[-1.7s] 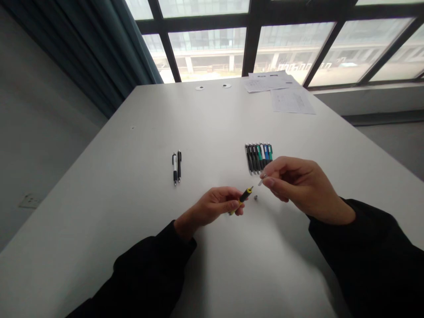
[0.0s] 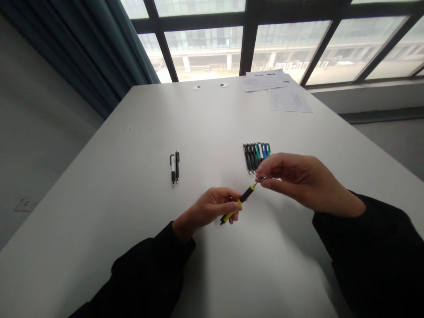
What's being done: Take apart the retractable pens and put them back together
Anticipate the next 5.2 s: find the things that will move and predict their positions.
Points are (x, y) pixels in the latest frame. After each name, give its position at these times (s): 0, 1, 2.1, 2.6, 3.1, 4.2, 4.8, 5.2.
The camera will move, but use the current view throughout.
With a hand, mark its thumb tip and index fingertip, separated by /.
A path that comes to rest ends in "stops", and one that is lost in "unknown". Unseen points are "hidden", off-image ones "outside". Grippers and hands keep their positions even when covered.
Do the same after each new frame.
yellow and black pen: (237, 205) (240, 209) (241, 208) (240, 200) (213, 209) (228, 194) (236, 163) (243, 155)
left hand: (240, 207)/(243, 202) (245, 213)/(246, 208) (245, 214)/(246, 209) (244, 206)/(244, 199) (222, 210)/(201, 150) (234, 212)/(220, 140) (227, 172)/(213, 159) (231, 175)/(225, 172)
right hand: (263, 185)/(259, 176) (254, 195)/(270, 201) (251, 192)/(277, 201) (251, 189)/(274, 197) (218, 263)/(238, 274) (226, 246)/(247, 253) (242, 183)/(246, 190) (245, 170)/(250, 176)

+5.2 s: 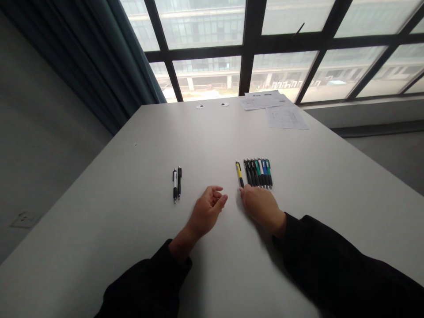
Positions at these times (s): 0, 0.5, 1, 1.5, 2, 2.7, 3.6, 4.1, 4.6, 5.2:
black pen: (180, 182) (180, 182) (180, 182) (180, 182) (180, 182) (179, 176) (198, 189) (225, 200) (227, 184) (248, 139)
left hand: (227, 195)/(223, 191) (226, 196)/(223, 194) (226, 195)/(223, 195) (226, 196)/(224, 196) (226, 197)/(224, 197) (189, 189)/(187, 189) (189, 192)/(188, 194) (210, 210)/(210, 212) (184, 229)/(185, 213) (170, 132)/(170, 115)
right hand: (242, 189)/(247, 195) (242, 188)/(248, 195) (244, 189)/(248, 195) (244, 189)/(249, 196) (240, 193)/(247, 202) (236, 200)/(244, 209) (236, 200)/(243, 210) (237, 198)/(238, 195) (282, 222)/(281, 210) (321, 121)/(325, 108)

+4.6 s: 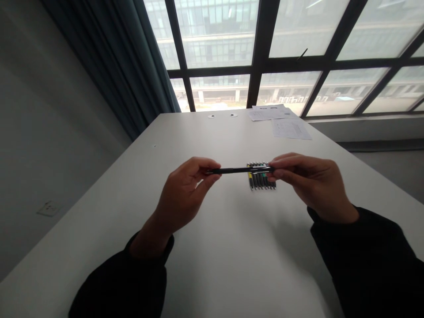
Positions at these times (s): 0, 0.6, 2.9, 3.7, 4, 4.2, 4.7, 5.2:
black pen: (238, 170) (259, 104) (246, 110) (253, 130) (252, 131) (253, 132) (252, 134) (255, 130)
left hand: (219, 176)/(219, 169) (219, 123)/(222, 114) (226, 124)/(230, 129) (253, 156)/(249, 156) (251, 154)/(246, 159) (253, 155)/(247, 159) (251, 154)/(248, 155) (246, 154)/(256, 153)
right hand: (274, 175)/(273, 167) (293, 120)/(295, 114) (277, 131)/(279, 152) (260, 143)/(263, 153) (259, 151)/(259, 145) (260, 148)/(260, 147) (258, 152)/(258, 140) (260, 151)/(260, 145)

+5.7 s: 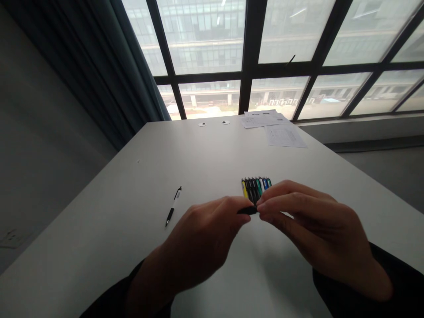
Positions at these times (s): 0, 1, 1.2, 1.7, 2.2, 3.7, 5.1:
black pen: (246, 210) (228, 213) (230, 214) (231, 215) (233, 218) (224, 222) (235, 258)
silver pen tip cone: (259, 208) hidden hidden (243, 235) stops
small metal spring: hidden (245, 202) (246, 203) (248, 204) (250, 210) (254, 239) (254, 239)
thin ink refill: hidden (238, 207) (239, 208) (241, 210) hidden (246, 208) (286, 252)
left hand: (246, 220)/(253, 212) (232, 213)/(236, 217) (232, 213)/(236, 215) (235, 215)/(236, 218) (239, 216)/(239, 223) (240, 217)/(238, 226) (240, 233)/(237, 231)
right hand: (268, 216)/(262, 218) (253, 219)/(250, 223) (244, 233)/(242, 237) (239, 229)/(238, 222) (253, 213)/(251, 208) (244, 232)/(249, 226) (269, 228)/(279, 238)

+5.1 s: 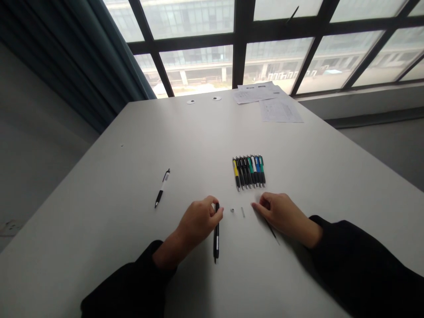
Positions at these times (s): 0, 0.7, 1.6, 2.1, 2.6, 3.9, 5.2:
black pen: (216, 233) (214, 236) (185, 188) (174, 206) (211, 218) (193, 189) (208, 200)
small metal spring: (243, 212) (243, 212) (243, 212) (243, 212) (243, 212) (243, 212) (266, 195)
thin ink refill: (268, 224) (264, 221) (262, 221) (293, 164) hidden (217, 184) (220, 190)
left hand: (223, 209)/(221, 208) (209, 195)/(201, 206) (190, 196)/(195, 192) (178, 216)/(185, 207) (208, 222)/(219, 218) (196, 197)/(204, 191) (211, 211)/(215, 194)
right hand: (254, 203)/(263, 211) (261, 190)/(271, 204) (272, 225)/(270, 227) (303, 153)/(311, 159) unknown

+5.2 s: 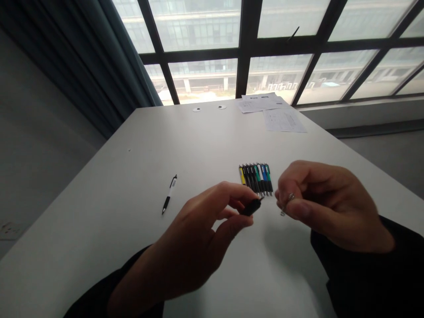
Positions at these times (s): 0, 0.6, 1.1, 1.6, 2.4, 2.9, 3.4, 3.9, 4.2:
black pen: (249, 208) (254, 214) (250, 207) (246, 200) (252, 203) (250, 202) (250, 202) (213, 195) (204, 195)
silver pen tip cone: hidden hidden hidden hidden (276, 195) (263, 198) (262, 199) hidden hidden
small metal spring: (288, 204) (273, 198) (261, 200) (259, 190) (267, 197) hidden hidden hidden hidden
left hand: (248, 219)/(253, 202) (251, 225)/(260, 209) (246, 215)/(256, 201) (238, 212)/(256, 192) (238, 215)/(260, 197) (238, 211)/(259, 199) (235, 210)/(256, 202) (234, 213)/(257, 208) (229, 230)/(251, 223)
right hand: (280, 204)/(292, 207) (269, 203)/(274, 203) (246, 218)/(242, 206) unknown

